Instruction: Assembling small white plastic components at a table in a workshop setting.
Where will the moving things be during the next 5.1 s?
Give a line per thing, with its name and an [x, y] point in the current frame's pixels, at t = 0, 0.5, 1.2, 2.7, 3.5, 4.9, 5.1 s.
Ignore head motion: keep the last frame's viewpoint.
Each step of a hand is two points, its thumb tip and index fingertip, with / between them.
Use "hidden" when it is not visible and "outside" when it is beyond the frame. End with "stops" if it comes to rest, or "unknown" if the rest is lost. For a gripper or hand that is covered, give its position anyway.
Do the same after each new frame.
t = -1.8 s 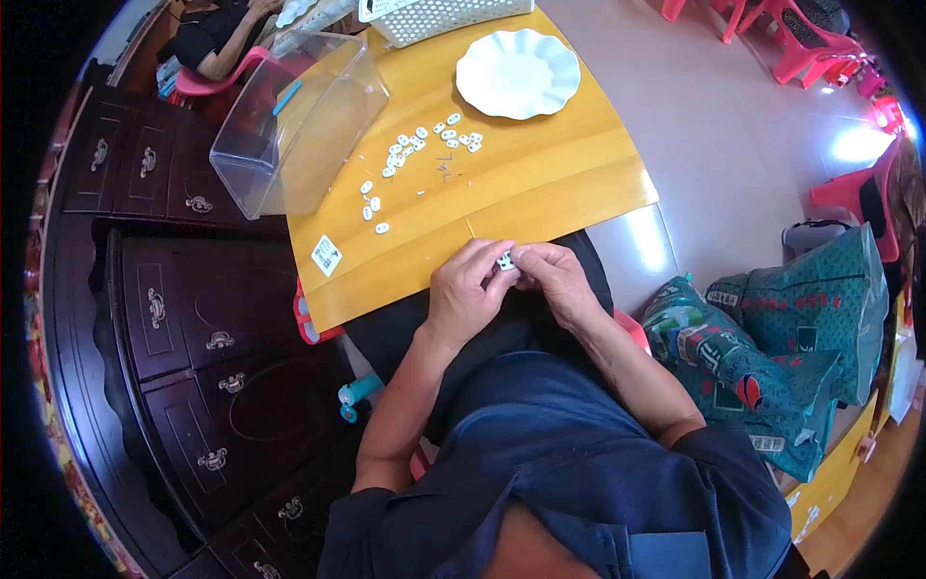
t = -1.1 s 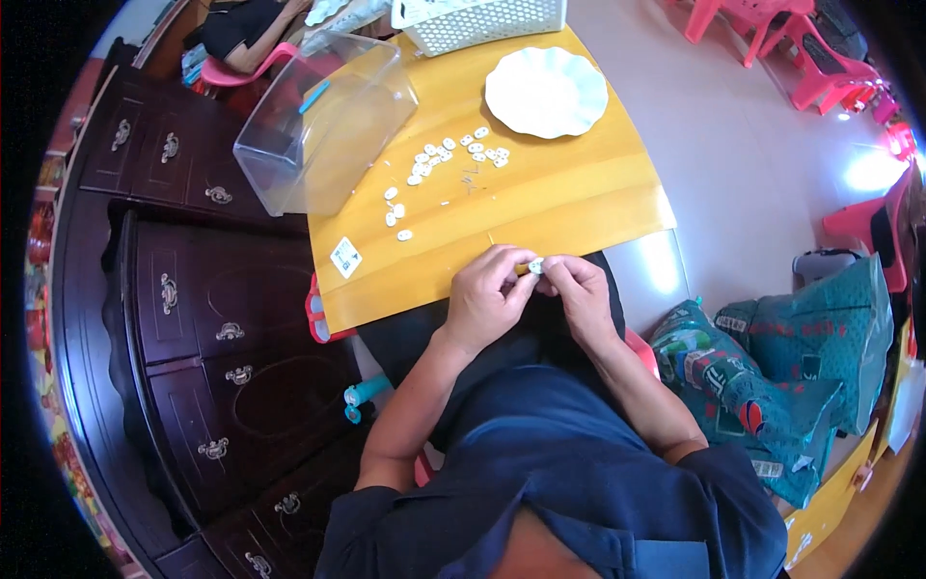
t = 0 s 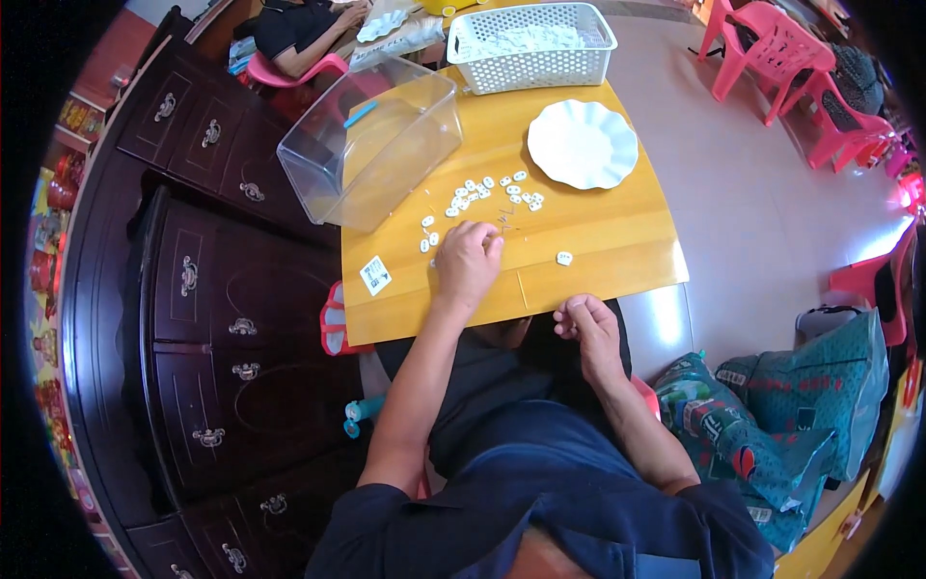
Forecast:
left hand: [502, 242]/[495, 235] [503, 228]/[496, 229] [488, 278]/[499, 256] [447, 286]/[447, 283] [437, 286]/[437, 283] [496, 292]/[496, 285] [501, 295]/[501, 286]

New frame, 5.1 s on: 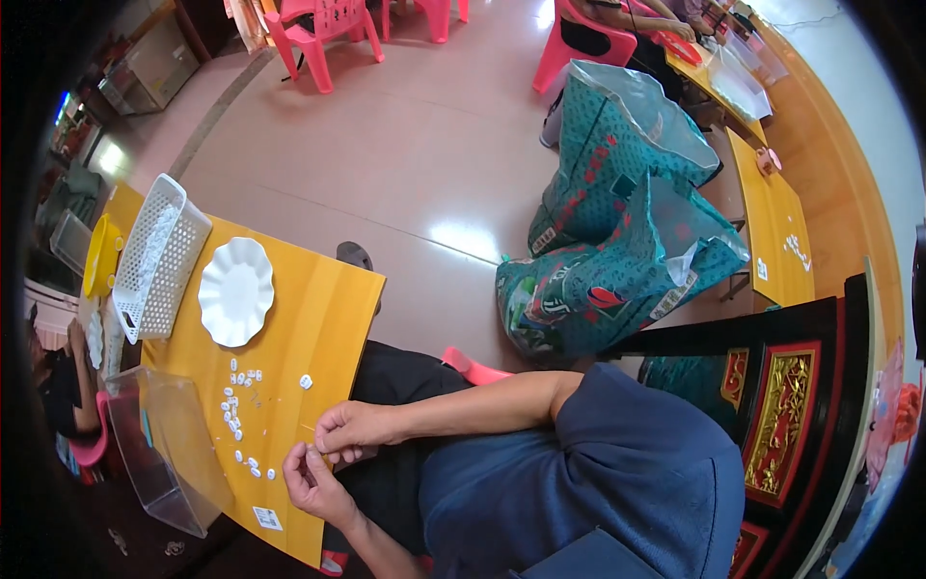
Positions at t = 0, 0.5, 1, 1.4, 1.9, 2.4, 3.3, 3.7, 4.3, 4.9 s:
white oval plastic piece: [318, 445] [325, 439] [332, 433] [331, 436] [334, 440] [333, 438] [333, 439] [332, 426] [332, 429] [332, 438]
white oval plastic piece: [271, 475] [271, 475] [271, 475] [271, 475] [271, 475] [271, 475] [271, 475] [271, 475] [277, 469] [316, 453]
left hand: [308, 450]/[301, 446] [313, 455]/[294, 442] [318, 448]/[298, 440] [315, 447]/[298, 440] [325, 447]/[309, 440] [320, 446]/[304, 440] [321, 446]/[306, 438] [275, 482]/[264, 474] [281, 470]/[273, 469] [325, 456]/[311, 444]
right hand: [320, 446]/[328, 453] [320, 447]/[329, 453] [331, 425]/[332, 431] [329, 428]/[333, 435] [331, 434]/[335, 439] [330, 429]/[334, 436] [332, 430]/[334, 436] [329, 418]/[334, 424] [330, 421]/[336, 428] [331, 430]/[334, 437]

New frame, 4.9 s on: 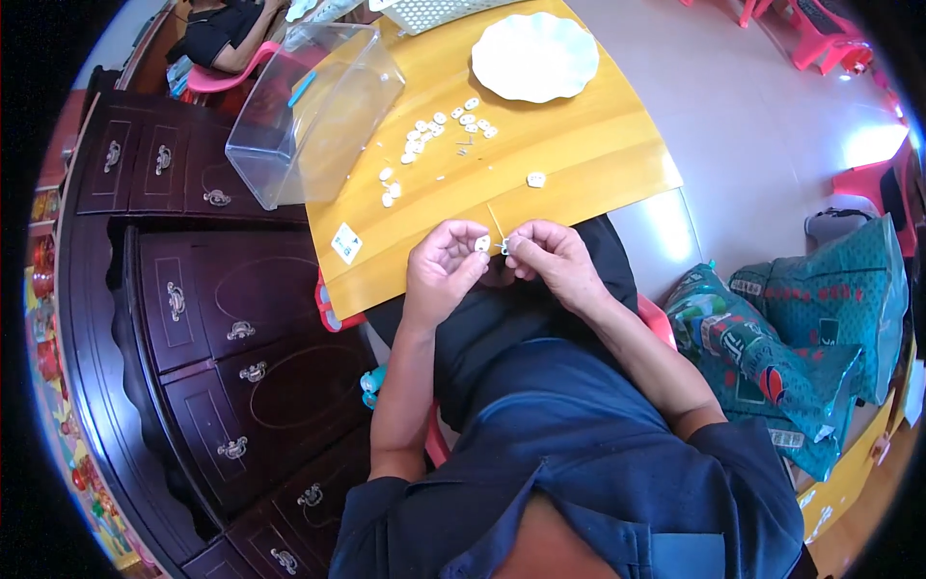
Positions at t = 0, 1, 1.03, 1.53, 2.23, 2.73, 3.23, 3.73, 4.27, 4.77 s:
white oval plastic piece: [506, 246] [509, 244] [510, 244] [507, 247] [506, 247] [503, 249] [512, 240] [505, 230] [516, 220] [515, 229]
white oval plastic piece: [482, 243] [471, 236] [472, 237] [487, 241] [492, 245] [498, 249] [506, 240] [498, 233] [508, 222] [509, 231]
left hand: [484, 253]/[483, 231] [472, 236]/[475, 225] [473, 236]/[475, 225] [483, 246]/[485, 228] [486, 250]/[489, 233] [494, 253]/[498, 234] [517, 252]/[507, 224] [505, 240]/[504, 218] [518, 232]/[516, 219] [518, 240]/[516, 227]
right hand: [514, 239]/[508, 246] [517, 236]/[512, 244] [516, 237]/[512, 244] [514, 240]/[509, 248] [512, 240]/[508, 250] [511, 244]/[504, 253] [519, 237]/[511, 242] [518, 232]/[508, 240] [531, 218]/[519, 226] [528, 224]/[517, 235]

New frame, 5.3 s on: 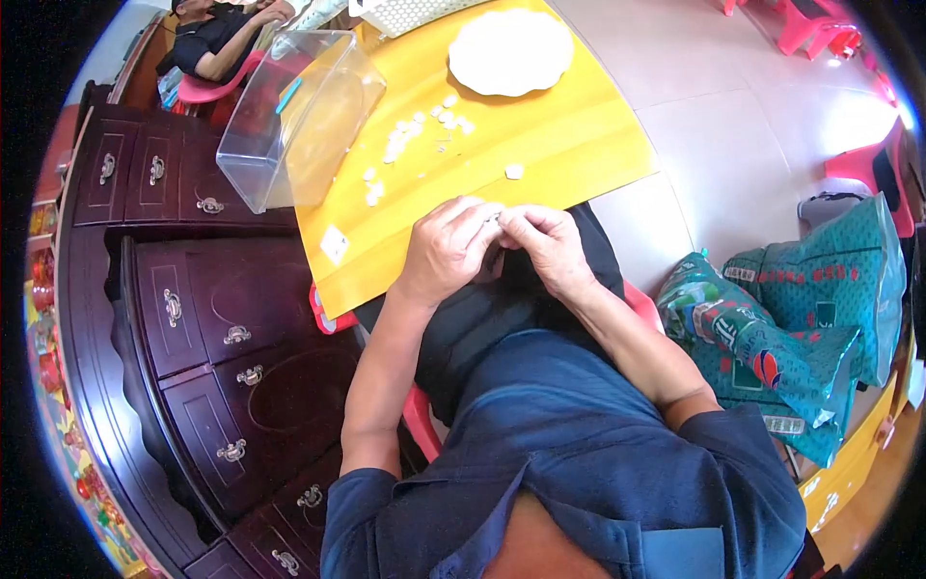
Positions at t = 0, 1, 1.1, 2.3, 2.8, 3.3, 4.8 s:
white oval plastic piece: [496, 219] hidden hidden [515, 184] stops
white oval plastic piece: [492, 219] hidden hidden [515, 184] stops
white oval plastic piece: [468, 128] [468, 128] [468, 128] hidden hidden [473, 236] [472, 238]
left hand: [494, 225]/[497, 213] [453, 171]/[443, 151] [452, 172]/[442, 152] [453, 269]/[449, 263] [437, 236]/[432, 233] [470, 241]/[465, 235] [464, 242]/[461, 232]
right hand: [505, 218]/[497, 227] [526, 186]/[544, 190] [526, 186]/[544, 189] [479, 130]/[488, 129] [459, 197]/[464, 203] [484, 226]/[482, 228] [479, 238]/[478, 235]

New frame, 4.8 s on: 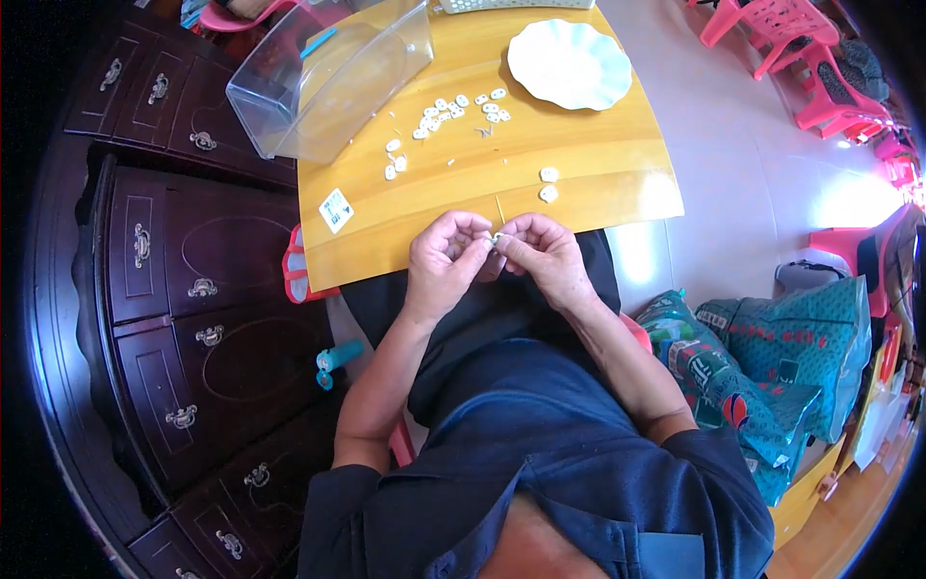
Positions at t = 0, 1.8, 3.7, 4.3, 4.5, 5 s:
white oval plastic piece: [401, 164] [426, 197] [470, 228] [480, 231] [484, 231] [493, 237]
left hand: [486, 240]/[487, 229] [423, 211]/[417, 189] [466, 230]/[469, 217] [478, 242]/[478, 216] [480, 243]/[482, 217] [485, 247]/[490, 223]

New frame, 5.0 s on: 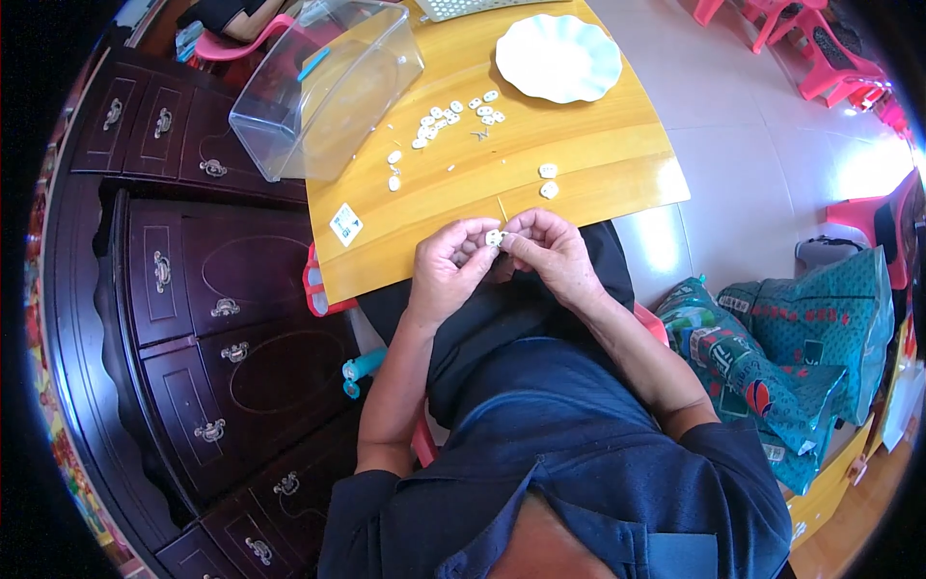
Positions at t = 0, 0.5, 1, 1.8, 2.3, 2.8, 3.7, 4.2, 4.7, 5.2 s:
white oval plastic piece: [501, 237] [499, 240] [505, 234] [518, 224] [573, 188] [566, 180] stops
white oval plastic piece: [493, 237] [495, 240] [501, 235] [515, 226] [573, 188] [566, 180] stops
white oval plastic piece: hidden hidden hidden [499, 115] [499, 115] [499, 115] [505, 111] [511, 216] [518, 232] [515, 235]
left hand: [490, 247]/[492, 224] [503, 255]/[503, 222] [507, 241]/[504, 220] [515, 232]/[507, 206] [472, 154]/[472, 128] [473, 176]/[467, 160] [464, 212]/[458, 211] [482, 210]/[484, 212] [501, 219]/[505, 223] [505, 222]/[509, 227]
right hand: [507, 239]/[504, 233] [506, 238]/[502, 240] [517, 223]/[507, 230] [530, 214]/[523, 227] [579, 179]/[590, 188] [573, 162]/[588, 167] [508, 111]/[519, 107] [521, 212]/[520, 206] [524, 232]/[526, 222] [520, 235]/[522, 228]

